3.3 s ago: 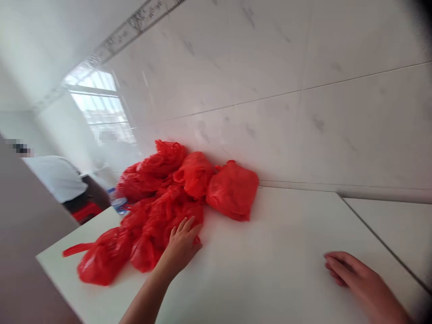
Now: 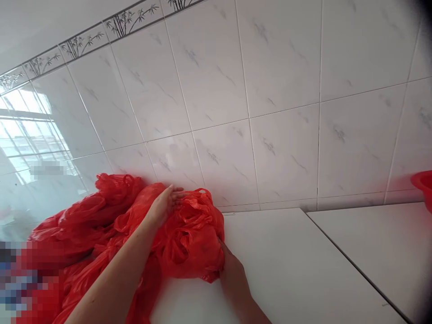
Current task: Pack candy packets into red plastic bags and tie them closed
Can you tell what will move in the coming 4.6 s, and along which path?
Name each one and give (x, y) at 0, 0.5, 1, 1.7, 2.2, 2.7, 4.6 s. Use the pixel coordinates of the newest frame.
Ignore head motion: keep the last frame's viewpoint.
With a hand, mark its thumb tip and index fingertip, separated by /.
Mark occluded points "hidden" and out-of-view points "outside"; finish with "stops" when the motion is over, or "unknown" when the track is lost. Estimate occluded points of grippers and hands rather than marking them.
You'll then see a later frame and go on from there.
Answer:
red plastic bag stuffed with bags: (192, 238) (191, 242) (188, 239) (183, 233) (186, 238) (182, 242) (182, 242)
thin red plastic bag: hidden hidden (160, 179) (249, 255) (290, 248) (290, 243) (331, 285)
thin red plastic bag: hidden hidden (181, 167) (277, 216) (247, 226) stops
crumpled red plastic bag: hidden hidden (148, 179) (252, 290) (259, 265) (226, 221) (226, 221)
left hand: (178, 188)/(184, 192) (186, 209)/(187, 208) (151, 179)/(147, 179) (250, 208)/(252, 200) (260, 306)/(267, 265) (298, 290)/(303, 265) (274, 261)/(271, 258)

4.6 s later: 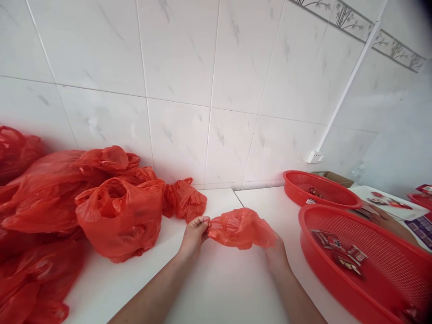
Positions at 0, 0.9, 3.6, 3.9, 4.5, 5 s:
thin red plastic bag: (240, 229) (235, 244) (222, 268) (225, 254) (226, 240) (217, 255)
left hand: (211, 220)/(208, 219) (209, 225)/(211, 223) (203, 241)/(210, 238) (201, 223)/(200, 223) (200, 212)/(195, 212) (206, 252)/(216, 235)
right hand: (258, 228)/(256, 227) (252, 240)/(248, 229) (252, 278)/(233, 276) (251, 248)/(241, 241) (238, 251)/(232, 244) (244, 266)/(232, 259)

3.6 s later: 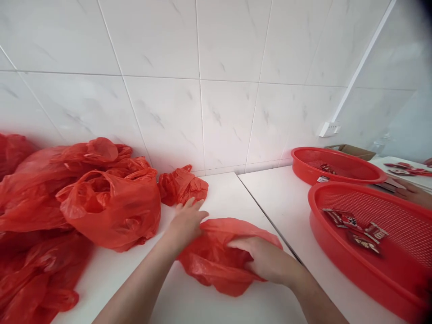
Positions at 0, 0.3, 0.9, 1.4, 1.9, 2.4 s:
thin red plastic bag: (223, 255) (226, 240) (226, 227) (218, 242) (226, 227) (220, 227)
left hand: (203, 229)/(209, 225) (198, 211)/(198, 211) (196, 201)/(192, 201) (206, 239)/(217, 222) (221, 259)/(223, 261) (211, 256)/(215, 241)
right hand: (255, 264)/(234, 262) (253, 234)/(242, 226) (239, 237)/(233, 230) (246, 252)/(233, 245) (251, 217)/(251, 206) (240, 228)/(234, 223)

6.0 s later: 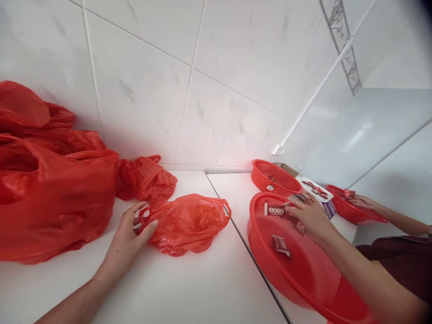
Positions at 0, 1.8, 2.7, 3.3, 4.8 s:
thin red plastic bag: (188, 223) (187, 226) (189, 227) (181, 229) (202, 245)
handful of candy packets: (283, 212) (183, 225) (183, 225) hidden hidden
left hand: (156, 219)/(147, 203) (157, 222)/(151, 205) (151, 219)/(138, 206) (106, 157)/(100, 144) (198, 206)/(198, 208)

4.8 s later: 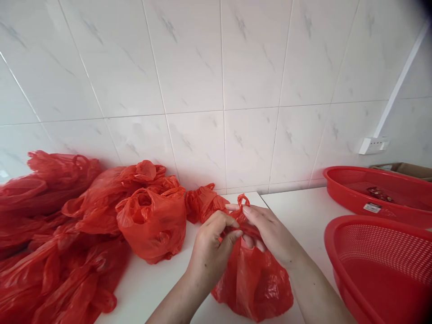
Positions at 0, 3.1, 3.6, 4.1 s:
thin red plastic bag: (251, 274) outside outside outside
thin red plastic bag: (213, 203) (213, 203) (213, 203) (217, 214)
left hand: (239, 230)/(239, 233) outside outside unknown

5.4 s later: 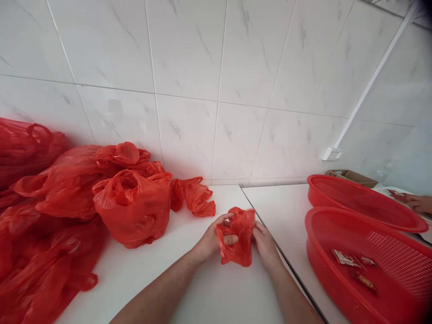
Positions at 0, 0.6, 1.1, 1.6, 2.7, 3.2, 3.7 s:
thin red plastic bag: (237, 236) (233, 224) (238, 214) (235, 223) hidden (230, 254) (233, 263)
right hand: (249, 227)/(247, 226) (234, 230)/(232, 228) (258, 221)/(258, 219) (266, 217)/(262, 217) unknown

